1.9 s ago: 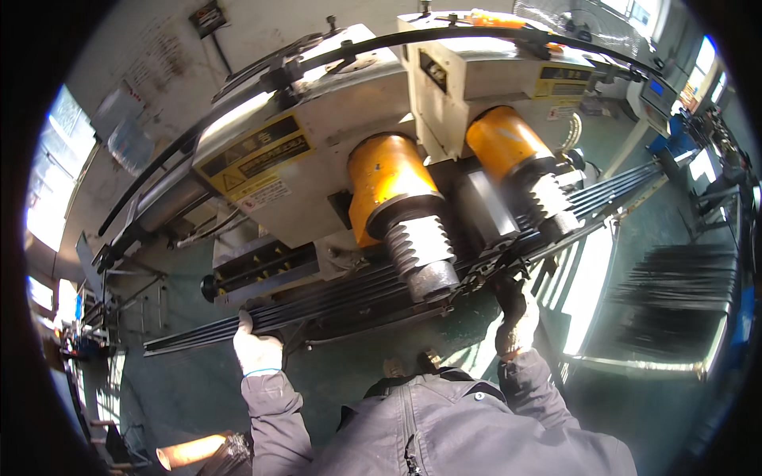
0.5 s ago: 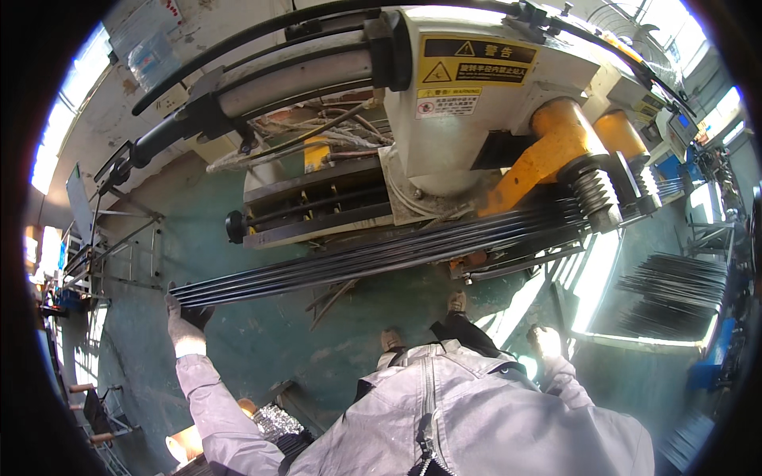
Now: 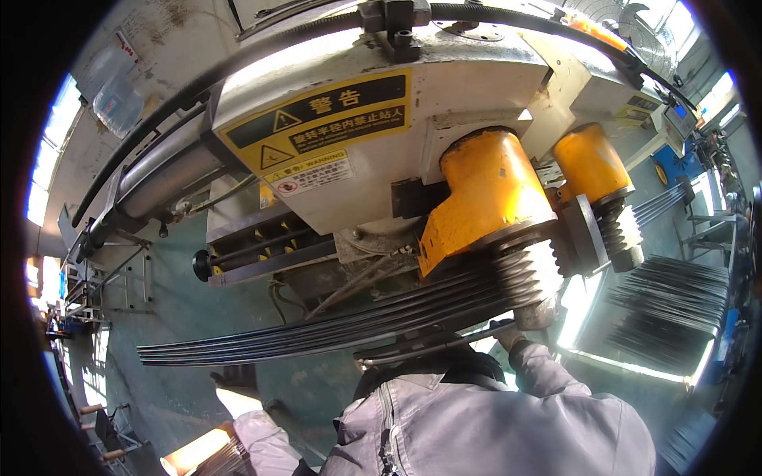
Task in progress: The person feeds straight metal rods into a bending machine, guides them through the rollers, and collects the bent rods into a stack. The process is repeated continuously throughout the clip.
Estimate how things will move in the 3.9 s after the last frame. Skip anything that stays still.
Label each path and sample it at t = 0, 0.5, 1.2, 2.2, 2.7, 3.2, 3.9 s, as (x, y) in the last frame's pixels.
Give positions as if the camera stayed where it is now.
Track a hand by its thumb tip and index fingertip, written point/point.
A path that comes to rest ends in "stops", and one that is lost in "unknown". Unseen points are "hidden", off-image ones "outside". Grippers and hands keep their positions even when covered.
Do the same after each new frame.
bundle of dark metal rods: (488, 292) (477, 275) (509, 233) (490, 237) (485, 230) stops
left hand: (209, 372)/(225, 352) (283, 341)/(292, 327) (219, 340)/(224, 360) unknown
right hand: (492, 328)/(495, 329) (503, 316)/(500, 321) (582, 267)/(564, 257) (565, 230)/(564, 216) (569, 234)/(573, 214) (571, 225)/(562, 214) (570, 225)/(564, 212)

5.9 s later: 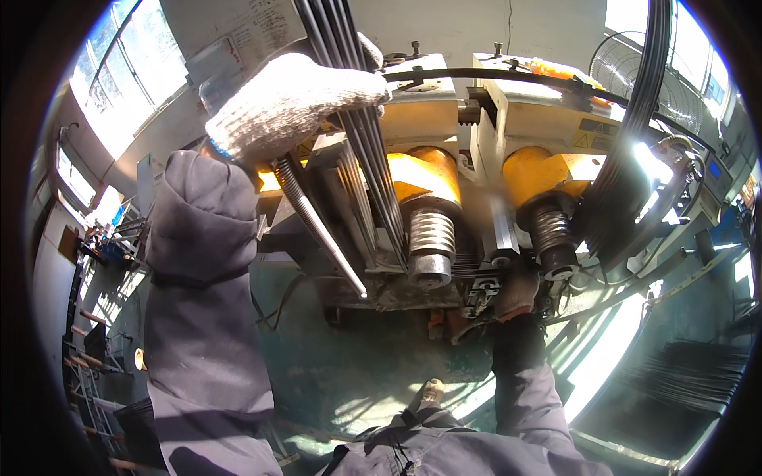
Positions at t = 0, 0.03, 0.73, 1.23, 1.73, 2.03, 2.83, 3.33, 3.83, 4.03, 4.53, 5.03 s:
bundle of dark metal rods: (482, 262) (481, 262) outside hidden hidden hidden hidden hidden hidden hidden hidden hidden
left hand: (367, 95)/(373, 94) (365, 98)/(372, 95) outside outside unknown
right hand: (508, 257)/(501, 250) (508, 262)/(502, 253) (283, 375)/(276, 357) unknown

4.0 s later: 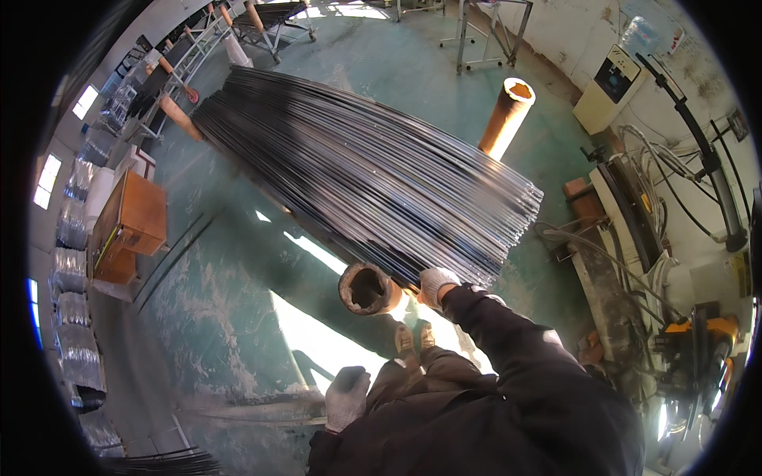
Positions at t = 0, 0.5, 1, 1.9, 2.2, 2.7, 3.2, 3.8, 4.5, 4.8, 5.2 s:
bundle of dark metal rods: (312, 214) (316, 205) (372, 242) (625, 403) (669, 379) (696, 377) (690, 377) (686, 379) (688, 377) (695, 355) (694, 343)
left hand: (366, 378)/(363, 376) (377, 347)/(376, 342) (424, 308)/(431, 309) (618, 312)/(618, 312) (696, 337)/(696, 330) (689, 236)/(686, 243) (685, 254)/(682, 265) (687, 242)/(686, 249) (690, 273)/(685, 278) (685, 264)/(686, 278) (652, 163)/(652, 169)
right hand: (420, 294)/(426, 288) (433, 277)/(448, 271) (516, 340)/(530, 336) (635, 449)/(645, 448) (656, 415)/(657, 408) (691, 411)/(691, 403) (688, 385)/(682, 384) (683, 379)/(682, 379) (668, 403)/(665, 401) (650, 400)/(643, 400) (598, 411)/(593, 413)

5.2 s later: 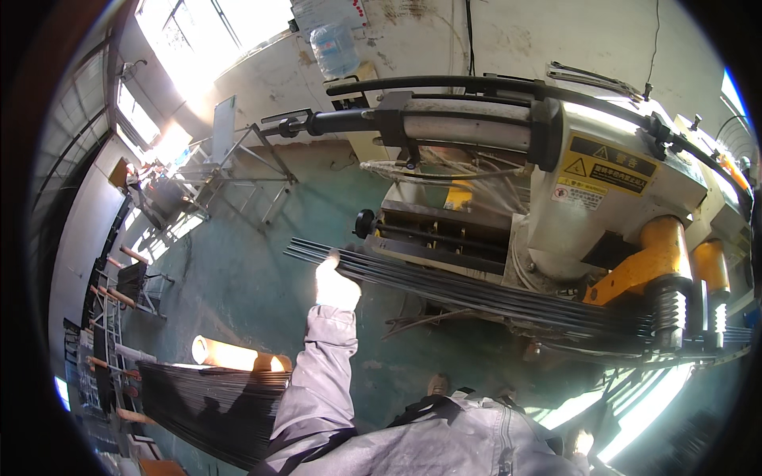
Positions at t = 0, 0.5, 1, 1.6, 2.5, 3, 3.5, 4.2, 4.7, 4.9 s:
bundle of dark metal rods: (607, 324) (594, 321) (618, 351) (601, 361) (671, 336) (675, 332) (691, 342) stops
left hand: (332, 251)/(344, 248) (289, 240)/(298, 233) (269, 255)/(289, 249) (449, 327)/(458, 322) (414, 270)/(410, 302) (417, 192)/(435, 180) (684, 126)/(662, 84) unknown
right hand: (575, 423)/(571, 428) (551, 435)/(546, 441) (554, 407)/(549, 413) (593, 393)/(589, 394) (681, 342)/(678, 330) (668, 325)/(662, 318) (674, 318)/(682, 304) (678, 321)/(686, 304) stops

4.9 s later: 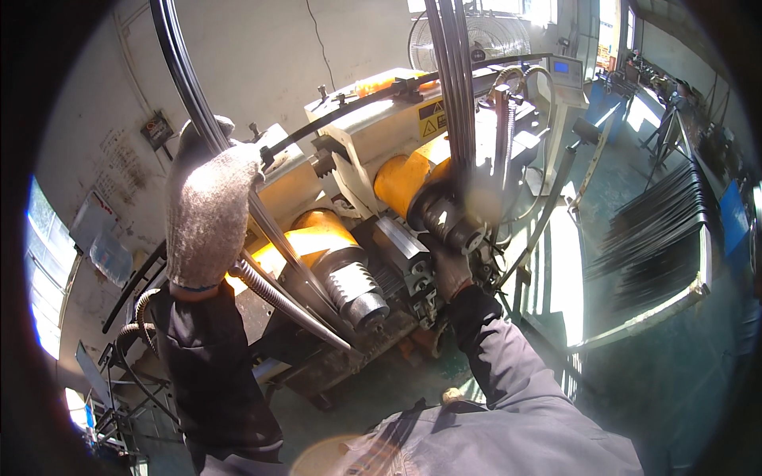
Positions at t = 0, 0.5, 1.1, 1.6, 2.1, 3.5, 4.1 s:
left hand: (240, 154)/(232, 133) (239, 155)/(231, 134) (226, 186)/(236, 182) (227, 203)/(229, 192) (211, 213)/(224, 197) unknown
right hand: (429, 251)/(421, 231) (427, 248)/(421, 233) (426, 263)/(421, 250) stops

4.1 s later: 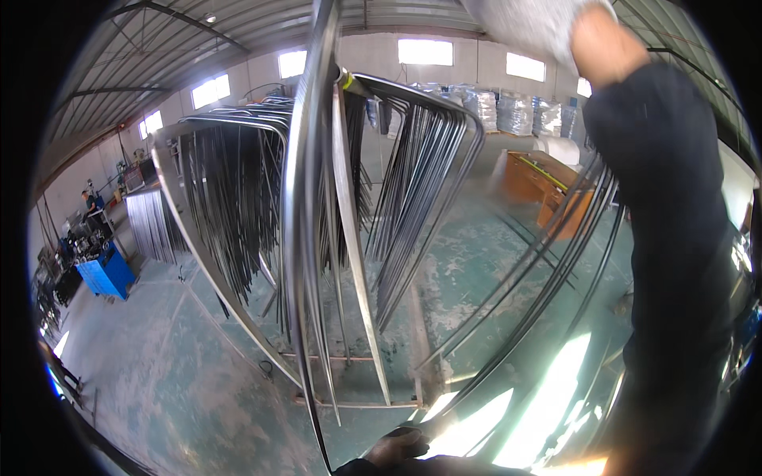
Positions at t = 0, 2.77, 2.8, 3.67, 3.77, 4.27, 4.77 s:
bundle of dark metal rods: hidden (638, 408) (637, 410) (654, 414) (652, 425) outside hidden
left hand: (416, 433)/(427, 433) outside outside outside outside outside unknown

